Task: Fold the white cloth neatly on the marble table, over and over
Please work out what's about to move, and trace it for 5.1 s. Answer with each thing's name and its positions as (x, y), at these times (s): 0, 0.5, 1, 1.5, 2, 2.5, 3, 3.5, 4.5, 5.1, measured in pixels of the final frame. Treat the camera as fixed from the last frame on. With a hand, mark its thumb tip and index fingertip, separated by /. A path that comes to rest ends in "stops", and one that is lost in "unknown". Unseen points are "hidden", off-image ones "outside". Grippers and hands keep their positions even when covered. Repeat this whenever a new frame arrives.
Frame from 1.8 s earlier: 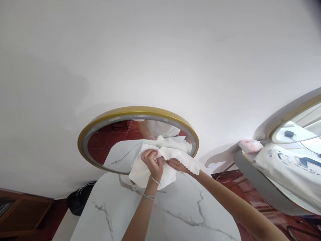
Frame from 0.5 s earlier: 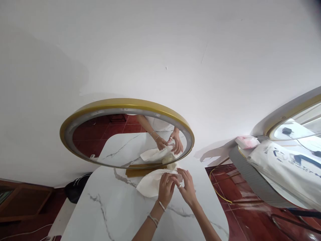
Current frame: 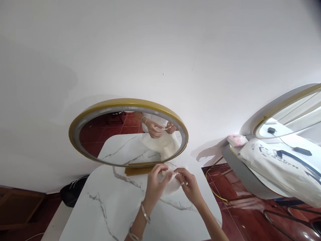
white cloth with scalloped edge: (171, 181) (182, 201) (202, 216) (199, 189) (202, 238) (187, 206) (182, 197) (178, 186) (189, 197) (184, 180)
left hand: (170, 173)/(169, 171) (183, 186)/(183, 186) (204, 197)/(199, 185) (169, 177)/(165, 174) unknown
right hand: (177, 176)/(174, 174) (185, 185)/(186, 191) (212, 189)/(209, 189) (254, 173)/(250, 170) (286, 228)/(271, 220) (202, 171)/(200, 167) (185, 186)/(183, 175) (179, 170)/(178, 161) (197, 189)/(195, 177) (188, 167)/(186, 159)

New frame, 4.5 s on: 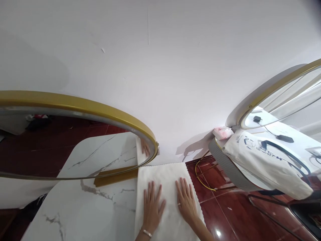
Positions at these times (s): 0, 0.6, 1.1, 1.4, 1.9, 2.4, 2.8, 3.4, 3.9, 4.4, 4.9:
white cloth with scalloped edge: (169, 204) (165, 184) (169, 212) (171, 213) (136, 225) (111, 229) (137, 214) (99, 226) (123, 214) (103, 229) (76, 238)
left hand: (161, 197)/(160, 183) (162, 173)/(162, 164) (173, 235)/(174, 218) (166, 210)/(163, 195) (132, 209)/(129, 195) outside/(103, 221) outside/(141, 225) outside/(110, 232) outside/(130, 227) outside/(113, 240) (80, 209)/(77, 196)
right hand: (178, 193)/(176, 181) (170, 168)/(169, 159) (180, 229)/(178, 211) (176, 207)/(177, 191) unknown

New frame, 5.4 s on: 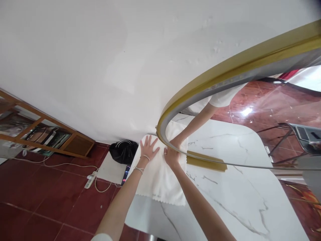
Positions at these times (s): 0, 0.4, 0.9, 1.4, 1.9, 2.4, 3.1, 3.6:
white cloth with scalloped edge: (160, 171) (147, 192) (173, 206) (156, 198) (163, 204) (205, 211) (293, 188) (301, 157)
left hand: (158, 148)/(156, 139) (139, 179)/(140, 168) (169, 196)/(170, 181) (153, 184)/(153, 171) (159, 195)/(156, 181) (192, 170)/(193, 165) outside outside
right hand: (166, 148)/(168, 145) (150, 178)/(150, 166) (175, 199)/(176, 185) (159, 186)/(158, 174) (166, 195)/(164, 183) (211, 205)/(214, 193) (295, 182)/(305, 179) outside/(308, 154)

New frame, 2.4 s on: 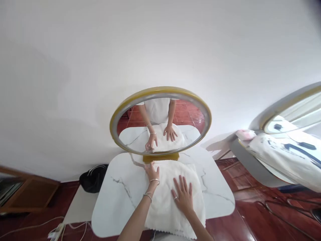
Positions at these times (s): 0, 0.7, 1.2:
white cloth with scalloped edge: (170, 195) (191, 151) (192, 134)
left hand: (157, 168)/(157, 164) (207, 136)/(211, 137) (209, 127)/(210, 121)
right hand: (174, 189)/(174, 178) (197, 148)/(206, 146) (203, 132)/(200, 132)

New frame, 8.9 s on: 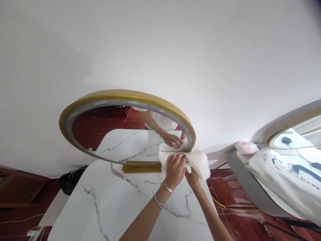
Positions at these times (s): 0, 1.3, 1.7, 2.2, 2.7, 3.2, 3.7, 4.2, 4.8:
white cloth with scalloped edge: (190, 163) (169, 237) (172, 236) (184, 235) outside (173, 228) (172, 220) (177, 203) (177, 184)
left hand: (183, 164)/(187, 163) (152, 233)/(160, 218) (155, 230)/(155, 213) (139, 219)/(139, 210) outside (157, 210)/(159, 196) (155, 188)/(159, 184) (172, 182)/(168, 171) (174, 162)/(168, 160)
right hand: (184, 165)/(186, 160) (186, 208)/(180, 207) (197, 206)/(198, 203) outside/(264, 236) outside (189, 206)/(193, 196) (187, 204)/(192, 192) (179, 185)/(180, 174) (179, 160)/(182, 154)

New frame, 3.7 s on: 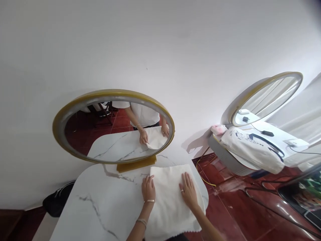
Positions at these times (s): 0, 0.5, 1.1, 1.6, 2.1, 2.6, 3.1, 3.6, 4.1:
white cloth with scalloped edge: (170, 199) (172, 184) (170, 171) (178, 183) (174, 166) (182, 189) (176, 178) (159, 197) (183, 189)
left hand: (151, 178)/(154, 174) (165, 170)/(160, 160) (165, 153)/(160, 153) (172, 176)/(172, 165) (175, 154)/(176, 147) (185, 208)/(184, 193) (163, 166)/(162, 160) (150, 192)/(152, 185) (186, 196)/(181, 180)
right hand: (180, 183)/(183, 173) (172, 171)/(171, 161) (169, 150)/(171, 145) (183, 176)/(182, 164) (178, 155)/(177, 148) (192, 199)/(191, 184) (182, 177)/(182, 166) (163, 201)/(159, 187) (187, 188)/(185, 176)

